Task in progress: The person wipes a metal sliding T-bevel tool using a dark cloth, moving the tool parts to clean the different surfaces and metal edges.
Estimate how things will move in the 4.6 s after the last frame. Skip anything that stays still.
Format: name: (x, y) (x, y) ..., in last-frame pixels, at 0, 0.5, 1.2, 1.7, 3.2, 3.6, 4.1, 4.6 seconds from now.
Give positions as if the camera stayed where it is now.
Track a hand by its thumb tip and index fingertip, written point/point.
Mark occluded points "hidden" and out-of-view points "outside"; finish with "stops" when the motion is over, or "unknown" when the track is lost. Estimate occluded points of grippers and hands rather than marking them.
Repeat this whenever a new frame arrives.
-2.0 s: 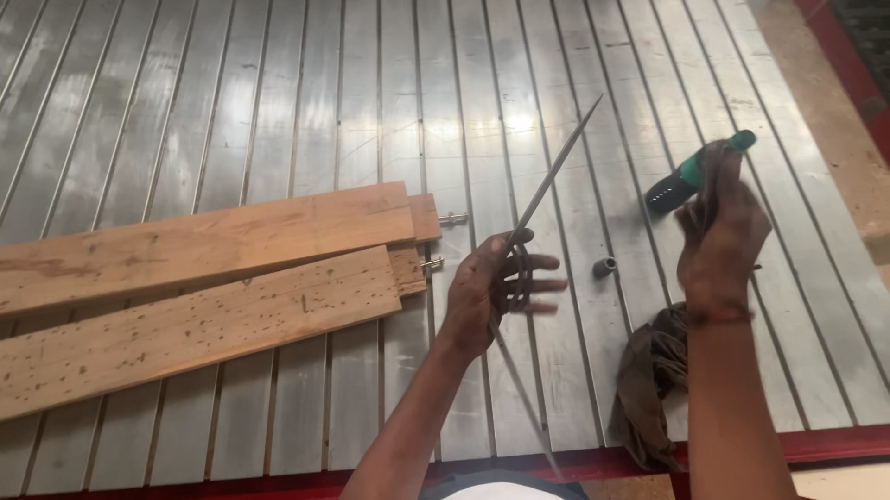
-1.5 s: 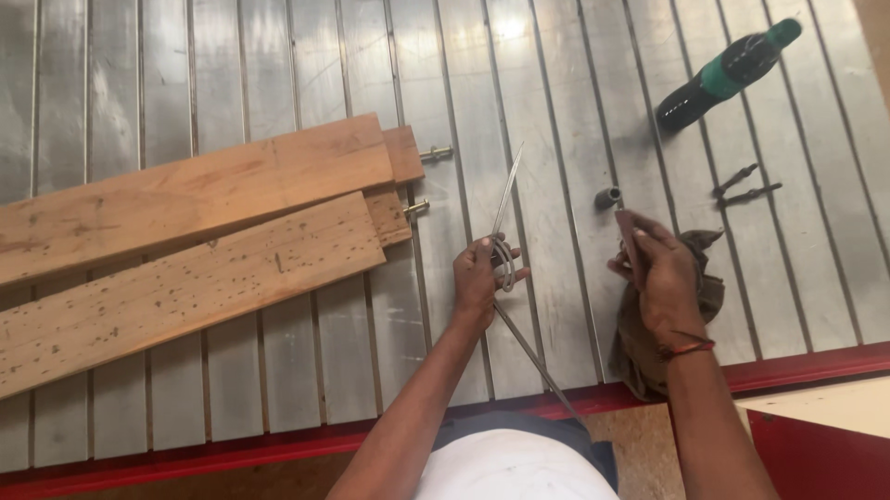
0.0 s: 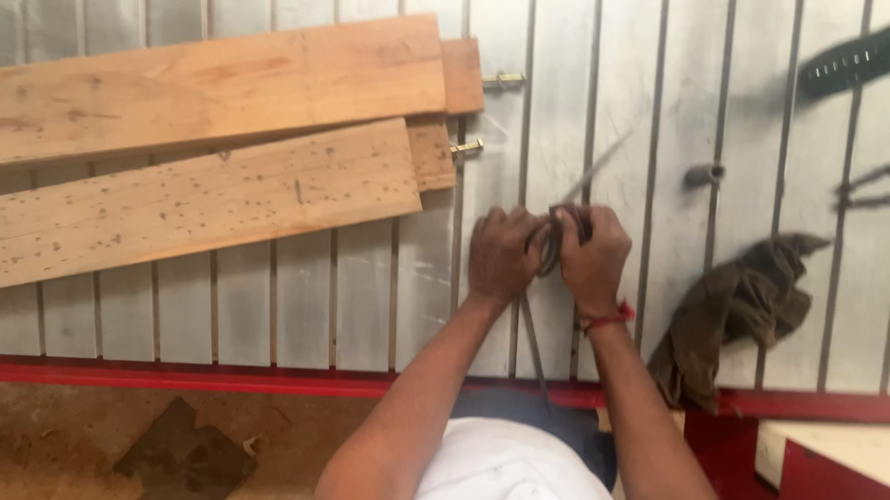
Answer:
metal tool with two pointed blades: (542, 243) (541, 253) (541, 253) (536, 255) (545, 262) stops
reddish-brown sharpening stone: (572, 225) (576, 201) (620, 215) (569, 234) (571, 234) (571, 228) (573, 235) (569, 245)
left hand: (546, 225)/(543, 220) (546, 233)/(543, 226) (546, 239)/(542, 231) (542, 238)/(540, 231) (546, 248)/(546, 240) (543, 258)/(544, 257) (547, 255)/(547, 245) (542, 243)/(541, 236)
right hand: (563, 208)/(573, 211) (578, 178)/(600, 170) (612, 207)/(610, 189) (561, 219)/(572, 220) (565, 220)/(579, 234) (568, 217)/(579, 227) (568, 218)/(578, 227) (564, 227)/(577, 241)

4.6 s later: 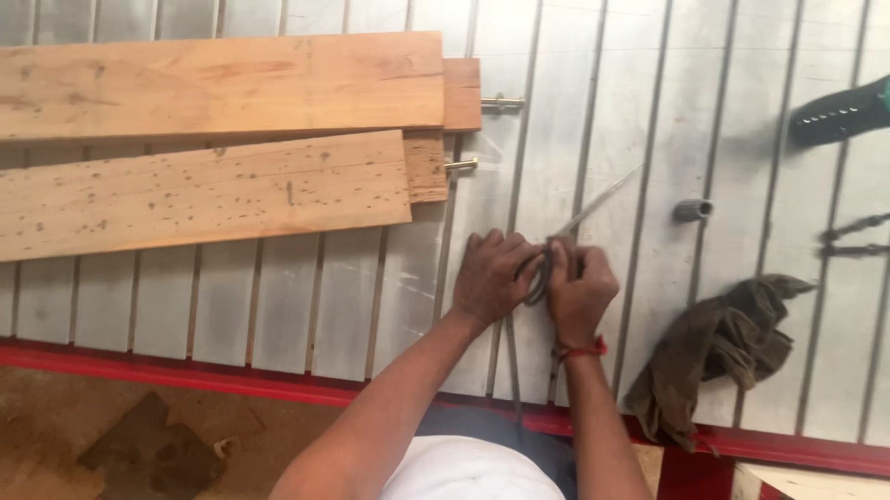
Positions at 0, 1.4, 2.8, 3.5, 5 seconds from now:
metal tool with two pointed blades: (533, 272) (536, 266) (541, 259) (541, 257) (542, 245)
reddish-brown sharpening stone: (560, 258) (589, 260) (572, 244) (626, 191) (672, 287)
left hand: (534, 254)/(534, 248) (544, 252)/(539, 236) (549, 242)/(548, 233) (549, 247)/(551, 238) (564, 245)/(548, 229)
right hand: (557, 240)/(569, 255) (589, 233)/(585, 236) (566, 229)/(573, 238) (619, 178)/(626, 193) (671, 248)/(653, 254)

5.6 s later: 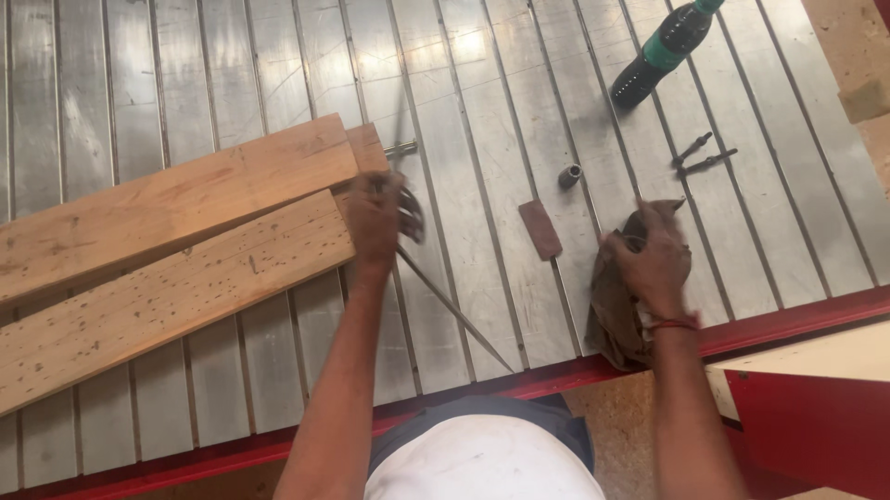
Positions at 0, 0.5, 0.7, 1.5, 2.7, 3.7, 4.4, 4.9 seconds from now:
metal tool with two pointed blades: (403, 212) (397, 200) (425, 190) (396, 187) (464, 153) (378, 166) (436, 188) (410, 229)
dark cloth rag: (629, 285) (681, 222) (550, 231) (449, 263) (544, 122) (550, 94) (468, 127) (612, 64)
left hand: (399, 178)/(396, 182) (380, 170)/(397, 164) (409, 155)/(429, 153) (368, 154)/(392, 156) (491, 162)/(462, 134) (348, 146)/(393, 168) (454, 144)/(465, 168) (395, 203)/(412, 225)
right hand: (606, 235)/(640, 204) (735, 194)/(708, 180) (618, 194)/(577, 178) (442, 263)/(476, 255) (554, 109)/(534, 57) (617, 12)/(588, 19) (522, 98)/(486, 94) (641, 21)/(617, 17)

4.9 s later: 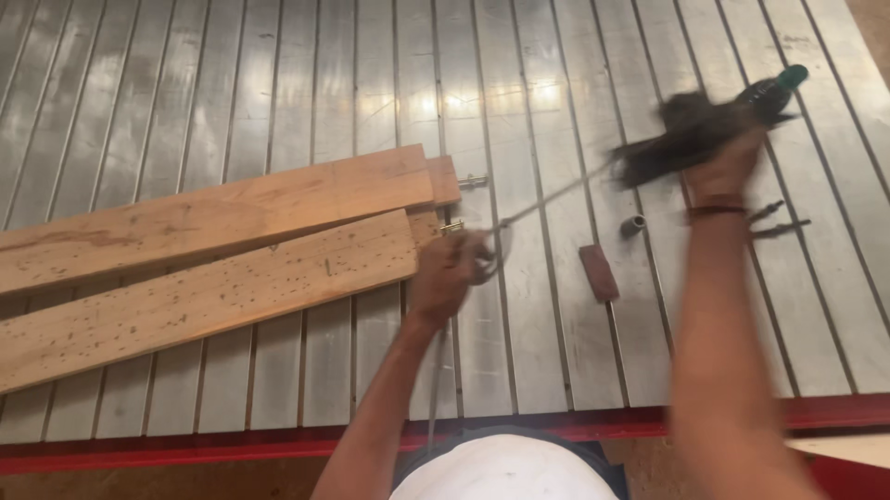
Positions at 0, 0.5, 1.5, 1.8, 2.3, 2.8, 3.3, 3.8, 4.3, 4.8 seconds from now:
metal tool with two pointed blades: (487, 250) (494, 225) (477, 203) (479, 200) (481, 175) (478, 156) (466, 193) (478, 181) (512, 217) (506, 209)
dark cloth rag: (684, 136) (506, 187) (491, 186) (495, 219) (577, 246) (489, 227) (525, 300) (552, 341) (660, 315) (543, 233)
left hand: (479, 224)/(488, 248) (492, 205)/(496, 217) (460, 201)/(471, 213) (455, 195)/(460, 210) (476, 161)/(483, 156) (441, 168)/(472, 143) (458, 171)/(454, 163) (467, 167)/(483, 178) (511, 206)/(499, 223) (533, 173)/(569, 170)
right hand: (715, 103)/(692, 98) (517, 171)/(517, 167) (475, 195)/(493, 190) (483, 230)/(490, 211) (518, 185)/(516, 184) (467, 181)/(466, 186) (552, 282)/(548, 281) (576, 341)/(578, 316) (688, 321)/(681, 285) (541, 215)/(553, 187)

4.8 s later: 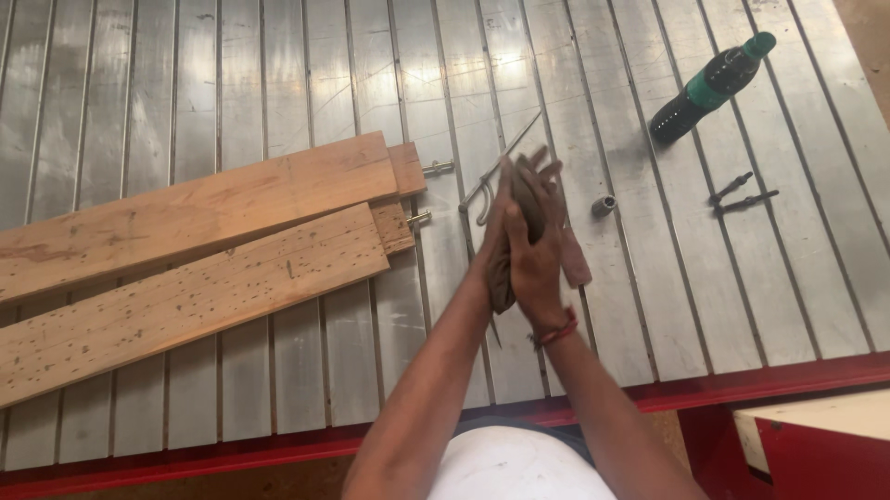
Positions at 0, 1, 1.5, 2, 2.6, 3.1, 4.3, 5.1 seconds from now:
metal tool with two pointed blades: (481, 197) (481, 197) (481, 197) (484, 202) (473, 201) (473, 206) (493, 238) (497, 246)
dark cloth rag: (517, 222) (534, 186) (565, 137) (569, 129) stops
reddish-brown sharpening stone: (574, 260) (574, 260) (574, 260) (571, 241) (580, 252) (582, 253) (528, 279) (492, 264)
left hand: (503, 158)/(542, 149) (499, 184)/(526, 180) (508, 211)/(504, 192) (482, 212)/(471, 199) (467, 205)/(468, 205) (467, 212)/(471, 204) (485, 202)/(512, 201) (498, 210)/(504, 221)
right hand: (512, 208)/(524, 174) (515, 168)/(523, 179) (570, 102)/(570, 117) (570, 247)/(592, 232) (590, 248)/(579, 239) (588, 226)/(569, 228) (552, 247)/(544, 213) (516, 221)/(516, 237)

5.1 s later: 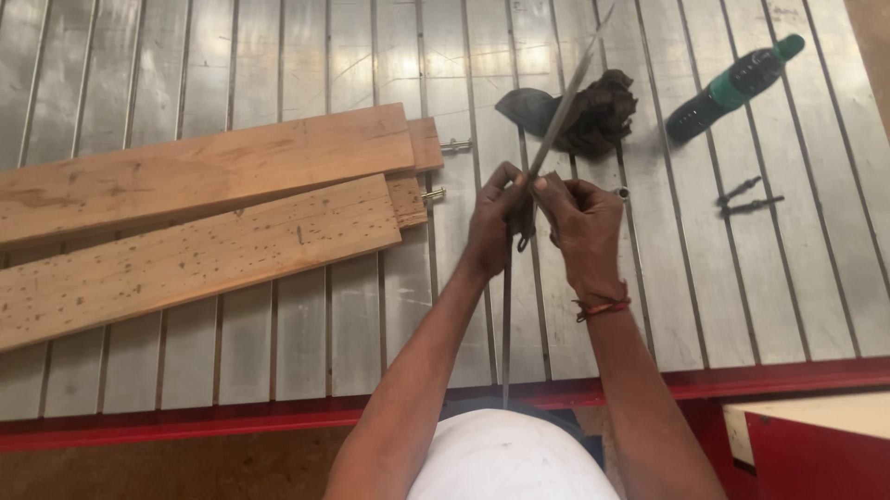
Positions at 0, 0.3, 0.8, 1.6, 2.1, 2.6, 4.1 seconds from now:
metal tool with two pointed blades: (520, 212) (520, 211) (516, 189) (528, 197) (524, 196) (534, 197) (556, 197)
reddish-brown sharpening stone: (553, 199) (550, 198) (544, 216) (549, 181) (547, 188) (553, 192) (582, 207)
left hand: (521, 180)/(525, 192) (518, 181)/(524, 192) (515, 152)/(521, 166) (519, 150)/(526, 166) (521, 156)/(526, 170) (536, 156)/(532, 176) (558, 158)/(563, 174)
right hand: (541, 189)/(537, 207) (539, 191)/(535, 213) (537, 191)/(530, 212) (542, 167)/(536, 196) (541, 171)/(539, 198) (560, 170)/(555, 184) (585, 186)/(576, 203)

